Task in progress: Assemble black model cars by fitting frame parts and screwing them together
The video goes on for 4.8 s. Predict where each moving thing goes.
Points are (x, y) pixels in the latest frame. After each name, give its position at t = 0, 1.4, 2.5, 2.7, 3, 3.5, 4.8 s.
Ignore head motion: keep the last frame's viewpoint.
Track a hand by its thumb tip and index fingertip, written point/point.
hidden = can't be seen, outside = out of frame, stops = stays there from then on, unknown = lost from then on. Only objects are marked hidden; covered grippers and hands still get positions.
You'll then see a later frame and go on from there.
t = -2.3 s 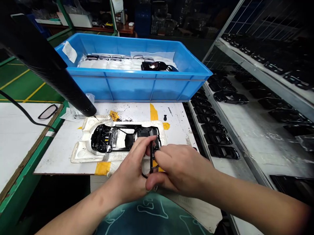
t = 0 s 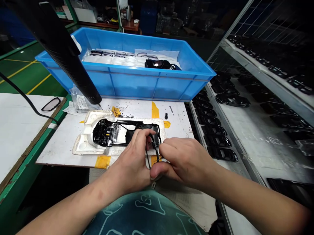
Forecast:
black-framed clear model windshield: (153, 151) (149, 152) (149, 153) (149, 155) (148, 155) (147, 154) (149, 158)
left hand: (160, 166)/(157, 135) (158, 165)/(150, 134) (151, 154)/(151, 145) (150, 153)/(150, 146) (149, 153)/(148, 147) (149, 154)/(147, 147) (151, 153)/(150, 146)
right hand: (151, 177)/(167, 159) (147, 170)/(166, 157) (148, 168)/(164, 159) (146, 172)/(166, 155) (147, 171)/(165, 156) (145, 169)/(165, 157) (146, 183)/(166, 164)

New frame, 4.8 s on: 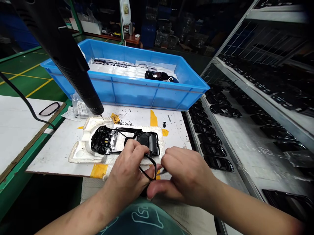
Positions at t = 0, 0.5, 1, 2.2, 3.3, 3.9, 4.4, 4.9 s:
black-framed clear model windshield: (148, 168) (157, 177) (156, 162) (157, 160) (156, 163) (156, 162) (154, 160) (152, 155)
red utility knife: (161, 170) (174, 176) hidden hidden (166, 154) (168, 160) (166, 161) (183, 165)
left hand: (150, 162)/(149, 155) (171, 220)/(168, 154) (154, 167)/(159, 139) (152, 167)/(158, 139) (148, 167)/(157, 140) (151, 166)/(157, 139) (152, 166)/(154, 140) (153, 166)/(148, 139)
right hand: (147, 195)/(165, 174) (170, 161)/(168, 163) (161, 182)/(171, 162) (161, 173)/(171, 172) (148, 201)/(169, 164) (151, 202)/(171, 170) (149, 195)/(170, 171) (151, 183)/(166, 173)

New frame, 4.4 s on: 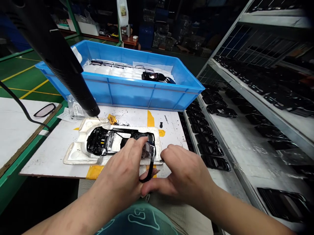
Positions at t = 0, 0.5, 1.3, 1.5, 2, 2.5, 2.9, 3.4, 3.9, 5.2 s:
black-framed clear model windshield: (149, 160) (147, 155) (143, 152) (144, 151) (144, 150) (147, 154) (152, 160) (156, 164) (145, 161) (158, 137)
red utility knife: (160, 161) (177, 164) (174, 149) stops
left hand: (147, 166)/(148, 140) (148, 166)/(143, 139) (148, 158)/(144, 132) (152, 157)/(145, 132) (151, 157)/(147, 131) (154, 161)/(149, 135) (158, 167)/(154, 138) (153, 170)/(157, 143) (160, 167)/(155, 142) (108, 134)/(117, 131)
right hand: (142, 194)/(164, 170) (144, 183)/(160, 173) (177, 131)/(178, 128) (173, 137)/(179, 128) (167, 225)/(168, 175) (160, 231)/(162, 172) (174, 230)/(175, 151) (177, 198)/(173, 161) (161, 156)/(159, 162) (159, 133)/(160, 126)

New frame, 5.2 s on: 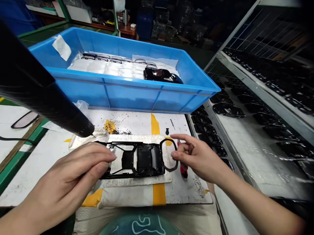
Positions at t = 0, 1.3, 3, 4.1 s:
black-framed clear model windshield: (169, 155) (165, 154) (158, 156) (158, 156)
black model car body: (126, 160) (120, 156) (124, 159) (124, 158)
left hand: (105, 163)/(118, 157) (118, 192)/(124, 139) (124, 173)/(131, 171) (124, 174)/(133, 169)
right hand: (170, 152)/(170, 139) (153, 148)/(153, 144) (164, 160)/(162, 152) (127, 130)/(128, 131)

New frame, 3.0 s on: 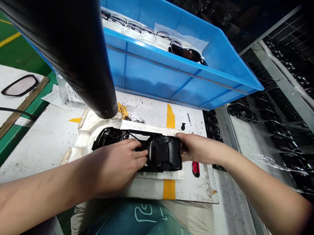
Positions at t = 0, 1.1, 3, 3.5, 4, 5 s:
black electric screwdriver: (74, 46) (74, 46) outside outside (259, 122) (224, 128)
left hand: (138, 168)/(144, 165) (139, 168)/(147, 163) (138, 171)/(142, 163) (137, 172)/(138, 168) (138, 170)/(140, 169) (140, 171)/(141, 170)
right hand: (180, 158)/(178, 149) (141, 118)/(142, 120) (97, 137)/(106, 138) unknown

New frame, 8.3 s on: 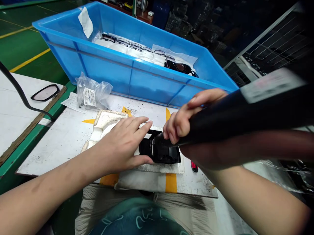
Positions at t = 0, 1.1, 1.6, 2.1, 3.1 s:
black electric screwdriver: hidden (200, 125) (186, 126) (196, 128) outside
left hand: (150, 157)/(151, 128) (146, 163)/(147, 128) (147, 163)/(148, 130) (147, 162)/(148, 130) (152, 167)/(161, 125)

